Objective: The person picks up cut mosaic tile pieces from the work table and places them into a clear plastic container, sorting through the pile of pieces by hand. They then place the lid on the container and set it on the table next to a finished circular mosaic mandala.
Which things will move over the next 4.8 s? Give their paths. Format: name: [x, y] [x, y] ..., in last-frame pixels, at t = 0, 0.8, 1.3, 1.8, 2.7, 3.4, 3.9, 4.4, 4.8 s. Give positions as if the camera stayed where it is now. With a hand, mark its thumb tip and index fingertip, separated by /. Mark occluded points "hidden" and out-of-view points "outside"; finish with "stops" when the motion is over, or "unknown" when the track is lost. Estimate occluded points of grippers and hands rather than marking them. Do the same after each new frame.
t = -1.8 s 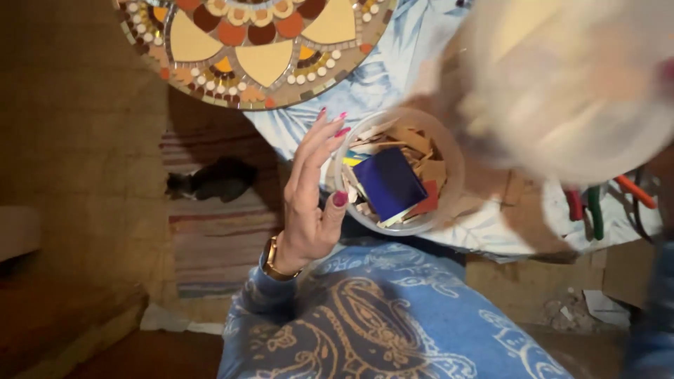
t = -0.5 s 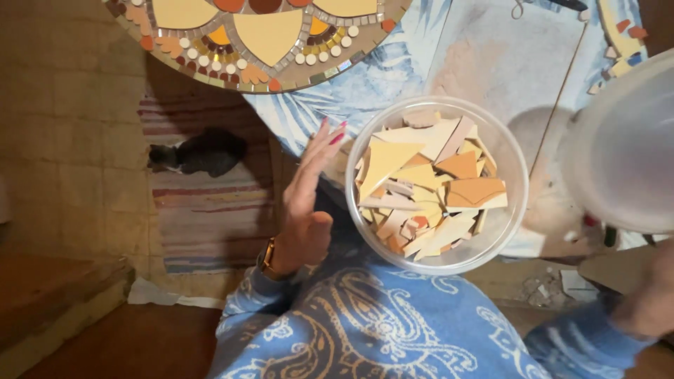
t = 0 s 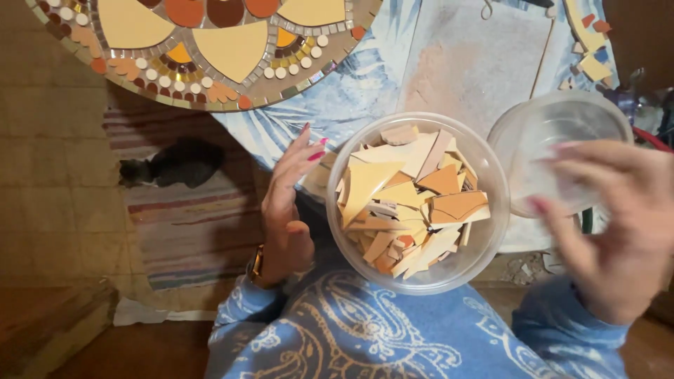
tan-orange oblong tile piece: [458, 206] [432, 192] [418, 184] [416, 190] [453, 175] [511, 14] [418, 34] [391, 38] [391, 38]
tan-orange triangular tile piece: [440, 180] [418, 180] hidden hidden [471, 166] hidden hidden [412, 32] [412, 32]
left hand: [295, 228]/[314, 154] [303, 222]/[320, 169] [301, 219]/[319, 168] [302, 217]/[319, 168] [306, 214]/[320, 163] [302, 211]/[317, 165] [294, 201]/[313, 157] [298, 210]/[317, 161] [301, 222]/[315, 167]
right hand: [568, 183]/[583, 161] [461, 207]/[468, 164] [444, 206]/[436, 154] [435, 212]/[429, 175] [462, 225]/[476, 135] [496, 64]/outside [425, 46]/outside [469, 85]/[467, 66] [458, 183]/[444, 151]

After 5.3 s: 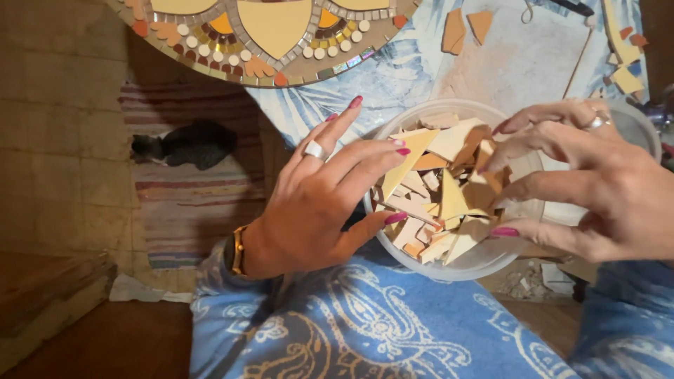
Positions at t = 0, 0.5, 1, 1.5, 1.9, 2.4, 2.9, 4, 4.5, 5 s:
short tan-orange tile strip: hidden hidden hidden hidden [467, 228] [466, 232] [420, 177] [394, 153] [452, 20] [444, 51]
narrow tan-orange tile piece: hidden hidden hidden hidden hidden hidden hidden hidden [490, 30] [469, 29]
left hand: [401, 217]/[401, 152] [386, 191]/[400, 141] [378, 196]/[394, 155] [377, 233]/[390, 177] [379, 244]/[397, 199] [451, 260]/[455, 213] [409, 183]/[405, 164] [386, 161]/[385, 142] [436, 24]/outside [431, 33]/[434, 23]
right hand: [506, 244]/[485, 204] [455, 222]/[454, 202] [526, 237]/[509, 209] [461, 240]/[452, 222] [519, 239]/[484, 241] [500, 252]/[482, 256] [441, 270]/[424, 236] [455, 261]/[449, 239] outside outside

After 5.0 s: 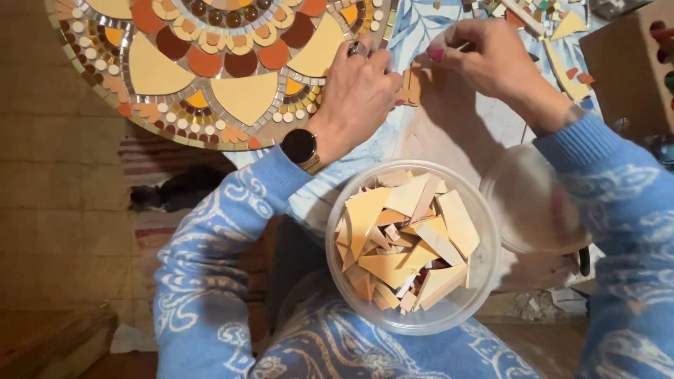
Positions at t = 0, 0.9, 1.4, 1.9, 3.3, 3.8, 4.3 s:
long pointed tan-orange tile shard: hidden hidden hidden [520, 230] [467, 48] [403, 85] [402, 73]
left hand: [386, 88]/[387, 79] [358, 215]/[359, 187] [374, 245]/[375, 213] [395, 218]/[398, 204] [339, 221]/[321, 216] [296, 186]/[292, 161] [296, 182]/[297, 159]
right hand: [436, 52]/[438, 52] [432, 251]/[427, 219] [427, 243]/[429, 223] [519, 239]/[544, 209] [496, 48]/[486, 60] [418, 66]/[415, 56] [433, 44]/[415, 26]

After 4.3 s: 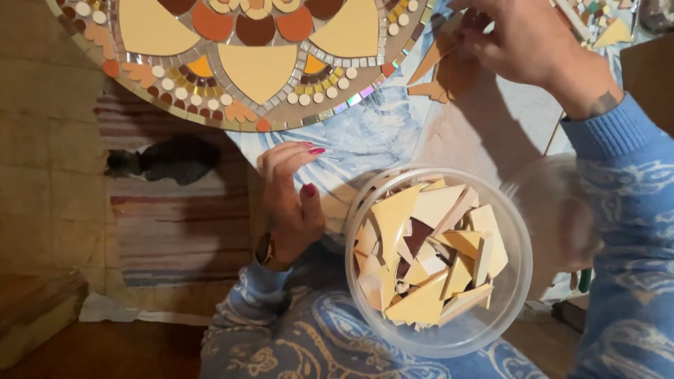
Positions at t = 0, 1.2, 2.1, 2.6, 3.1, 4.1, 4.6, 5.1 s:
bright orange tile strip: hidden hidden [455, 184] [520, 252] [587, 323] [547, 299] [542, 294] [539, 299]
large pale yellow triangular tile piece: [393, 216] [393, 216] [393, 216] [393, 216] [393, 216] [425, 208] [432, 216] [433, 217]
left hand: [313, 177]/[313, 150] [313, 185]/[317, 158] [313, 184]/[316, 160] [313, 193]/[319, 165] [396, 276]/[419, 270] [407, 244]/[389, 220] [405, 245]/[401, 211] [405, 239]/[398, 207]
right hand: [472, 30]/[455, 7] [500, 213]/[500, 198] [483, 165]/[471, 159] unknown

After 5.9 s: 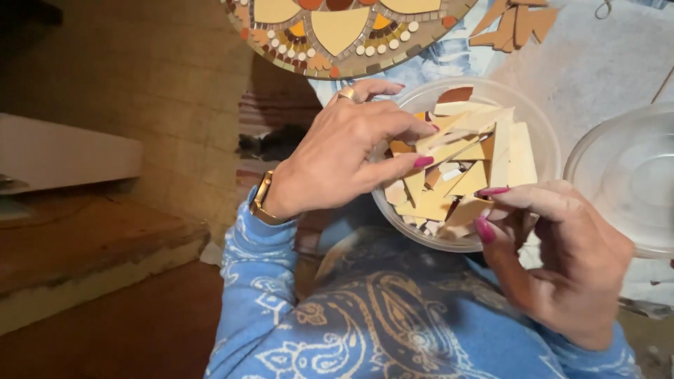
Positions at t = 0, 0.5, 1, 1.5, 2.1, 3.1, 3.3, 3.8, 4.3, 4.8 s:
bright orange tile strip: hidden hidden hidden hidden hidden hidden hidden [435, 184] [453, 186] [459, 184]
large pale yellow triangular tile piece: [440, 128] [441, 130] [441, 130] [441, 130] [441, 130] [440, 124] [437, 124] [439, 119] [443, 121] [433, 112]
left hand: [416, 158]/[430, 129] [414, 185]/[422, 158] [401, 213]/[390, 199] [395, 202]/[385, 185] [401, 194]/[407, 184] [413, 207]/[413, 177] [414, 195]/[413, 180] [424, 187]/[417, 174] [429, 179]/[421, 169] [405, 181]/[414, 156]
right hand: [488, 217]/[506, 188] [472, 240]/[461, 203] [487, 178]/[494, 156] [514, 184]/[519, 168] [444, 227]/[440, 203] [449, 222]/[438, 189] [449, 221]/[442, 178] [458, 222]/[457, 173] [470, 203]/[463, 169] [483, 220]/[491, 182]

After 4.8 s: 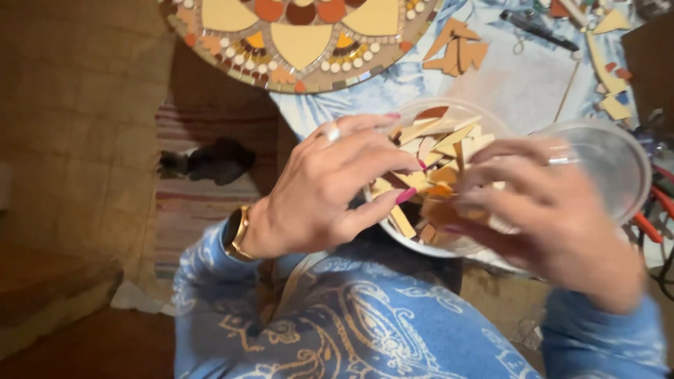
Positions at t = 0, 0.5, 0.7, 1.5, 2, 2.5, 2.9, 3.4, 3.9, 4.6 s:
small tan-orange tile shard: [455, 218] [491, 62] [484, 61] hidden hidden hidden hidden hidden hidden hidden
angular pale yellow tile piece: hidden hidden hidden hidden hidden [463, 220] [477, 199] [457, 180] [452, 166] [452, 162]
large pale yellow triangular tile piece: [417, 128] [417, 128] [417, 128] [441, 132] [426, 130] [409, 137] [412, 136] [419, 142] [426, 142] [420, 143]
left hand: [393, 197]/[403, 172] [358, 137]/[362, 121] [358, 134]/[363, 116] [426, 199]/[442, 180] [411, 199]/[433, 180] [402, 201]/[419, 183] [407, 217]/[426, 179] [421, 216]/[424, 197] [424, 216]/[426, 191] [418, 212]/[426, 193]
right hand: [461, 227]/[470, 193] [512, 62]/[509, 55] [503, 57]/[497, 55] [486, 252]/[452, 230] [486, 258]/[473, 226] [507, 258]/[494, 253] [507, 221]/[523, 210] [498, 204]/[506, 180] [472, 256]/[441, 254] [474, 259]/[452, 248]

